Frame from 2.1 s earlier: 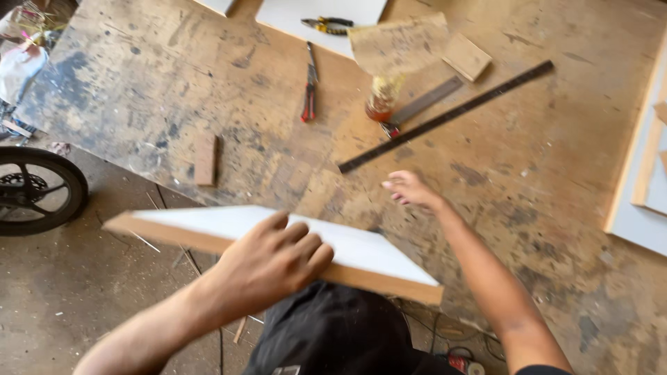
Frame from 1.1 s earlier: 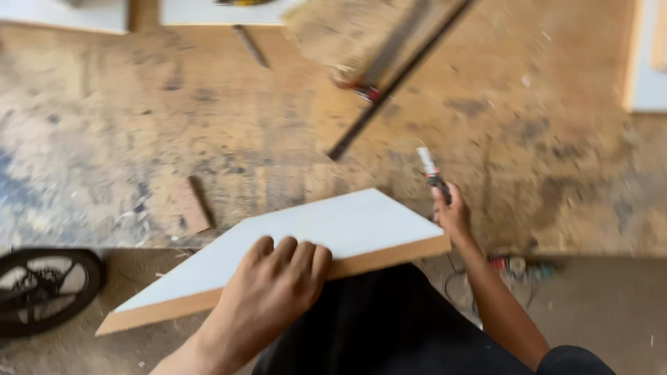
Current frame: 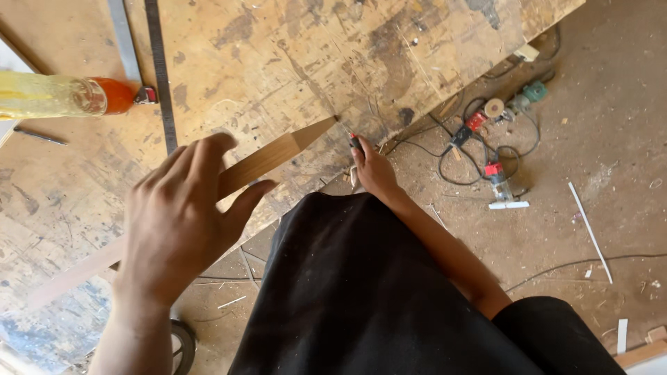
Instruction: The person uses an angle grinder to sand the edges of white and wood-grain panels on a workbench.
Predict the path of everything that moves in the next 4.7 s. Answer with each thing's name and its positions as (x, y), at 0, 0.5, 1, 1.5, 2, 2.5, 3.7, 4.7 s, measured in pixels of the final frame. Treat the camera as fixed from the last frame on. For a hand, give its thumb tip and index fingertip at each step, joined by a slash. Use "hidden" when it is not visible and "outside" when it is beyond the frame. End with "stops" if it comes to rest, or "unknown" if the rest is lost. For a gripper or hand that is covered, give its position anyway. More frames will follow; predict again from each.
white panel with wood-grain edging: (224, 185) (241, 164) (247, 160) (248, 159) (248, 157) (248, 153) (253, 169) (243, 163)
red and black utility knife: (354, 143) (357, 132) (362, 132) (361, 128) (358, 124) (356, 128) (358, 125) (366, 147)
left hand: (275, 181)/(234, 152) (276, 152)/(225, 174) (273, 149)/(233, 165) (269, 149)/(229, 170) (250, 155)/(228, 171) (236, 144)/(228, 178) (245, 155)/(236, 187) (257, 148)/(228, 181)
right hand: (354, 150)/(356, 137) (350, 152)/(356, 139) (360, 156)/(364, 148) (359, 155)/(363, 153) (358, 153)/(363, 151) (364, 160)/(369, 156) (353, 152)/(358, 155) (367, 168)/(373, 168)

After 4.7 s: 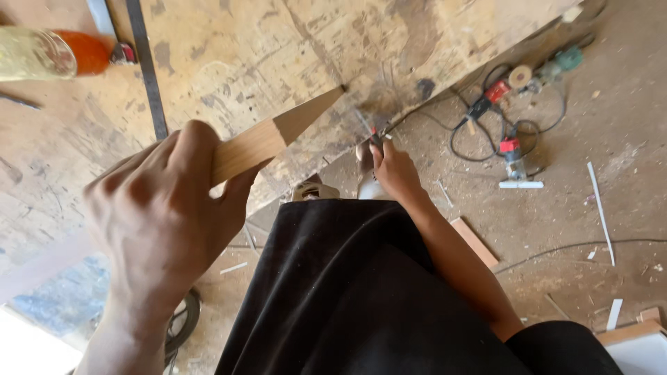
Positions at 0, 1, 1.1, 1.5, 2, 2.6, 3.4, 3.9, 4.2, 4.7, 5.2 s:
white panel with wood-grain edging: (224, 161) (231, 158) (230, 154) (239, 156) (236, 156) (204, 228) (267, 264) (237, 289) (234, 180) (284, 98) (273, 102)
red and black utility knife: (375, 139) (357, 114) (362, 126) (359, 116) (379, 97) (390, 113) (373, 147) (377, 130) (398, 39) outside outside
left hand: (242, 141)/(205, 186) (275, 150)/(215, 163) (278, 148)/(214, 165) (281, 150)/(221, 168) (274, 152)/(221, 138) (216, 238)/(187, 176) (167, 333)/(154, 308) (209, 289)/(216, 258) (204, 221)/(201, 186) (276, 149)/(270, 133) (287, 174)/(276, 171)
right hand: (373, 149)/(380, 149) (355, 125)/(364, 129) (361, 136)/(367, 127) (355, 125)/(365, 128) (382, 107)/(391, 98) (378, 123)/(379, 130) (363, 171)/(363, 161) (367, 169)/(374, 138) (381, 71)/(390, 51) (399, 10)/(408, 0) (396, 15)/(402, 5)

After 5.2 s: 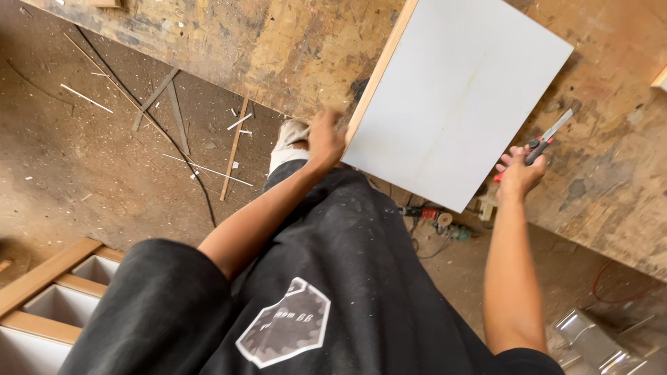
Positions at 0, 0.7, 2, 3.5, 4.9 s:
white panel with wood-grain edging: (456, 99) (459, 72) (473, 120) (438, 172) (438, 172)
red and black utility knife: (537, 149) (314, 21) hidden hidden hidden
red and grey angle grinder: (429, 214) (429, 214) (429, 214) (384, 252) (360, 249)
left hand: (348, 128)/(343, 115) (340, 157)/(335, 158) (444, 162)/(470, 143) (376, 291)/(376, 251) (315, 277)/(324, 246)
right hand: (521, 146)/(526, 146) (304, 30)/(311, 23) (403, 217)/(396, 213) (393, 255)/(402, 248) (357, 246)/(395, 243)

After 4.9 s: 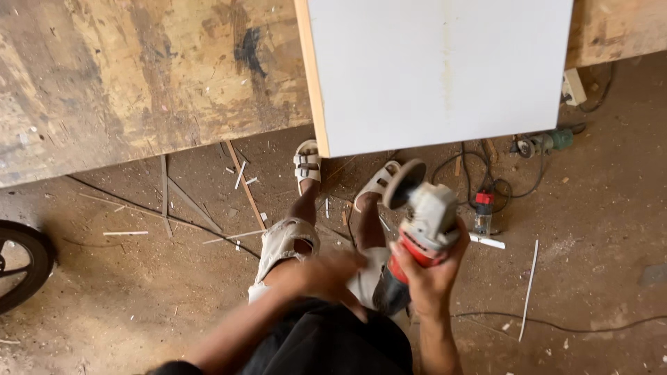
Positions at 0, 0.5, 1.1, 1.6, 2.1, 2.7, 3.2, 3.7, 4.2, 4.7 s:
red and grey angle grinder: (419, 240) (349, 216) (366, 207) (434, 201) (506, 197) (487, 226) (332, 214) (388, 211) (465, 203) (520, 201)
left hand: (364, 320)/(364, 265) (333, 60)/(326, 12) (335, 54)/(331, 2) (324, 63)/(323, 1) (321, 68)/(321, 8) (330, 61)/(323, 8) (333, 58)/(322, 13) (333, 58)/(331, 1) (321, 67)/(319, 6) (310, 69)/(308, 10)
right hand: (395, 247)/(450, 212) (325, 233)/(373, 211) (347, 221)/(394, 203) (413, 215)/(467, 199) (481, 211)/(548, 194) (454, 235)/(525, 219) (321, 234)/(357, 207) (365, 224)/(419, 206) (441, 213)/(503, 196) (495, 208)/(565, 195)

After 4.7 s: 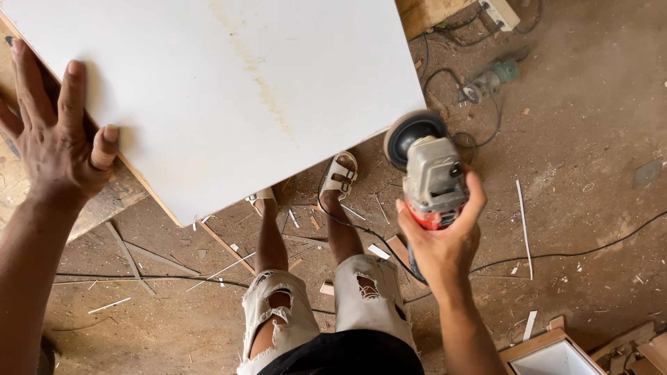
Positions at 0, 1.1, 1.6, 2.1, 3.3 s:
red and grey angle grinder: (432, 185) (224, 269) (229, 263) (293, 239) (375, 203)
right hand: (399, 208)/(465, 173) (211, 294)/(244, 262) (215, 289)/(250, 256) (268, 265)/(314, 228) (350, 231)/(405, 190)

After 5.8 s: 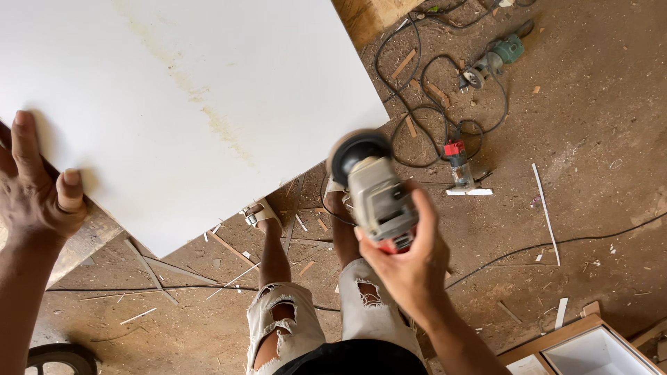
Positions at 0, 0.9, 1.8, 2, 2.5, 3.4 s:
red and grey angle grinder: (381, 203) (381, 200) (436, 184) (406, 196) (454, 179) (449, 181)
right hand: (361, 234)/(414, 190) (360, 234)/(413, 190) (397, 217)/(467, 168) (380, 229)/(438, 180) (415, 208)/(490, 164) (412, 209)/(486, 167)

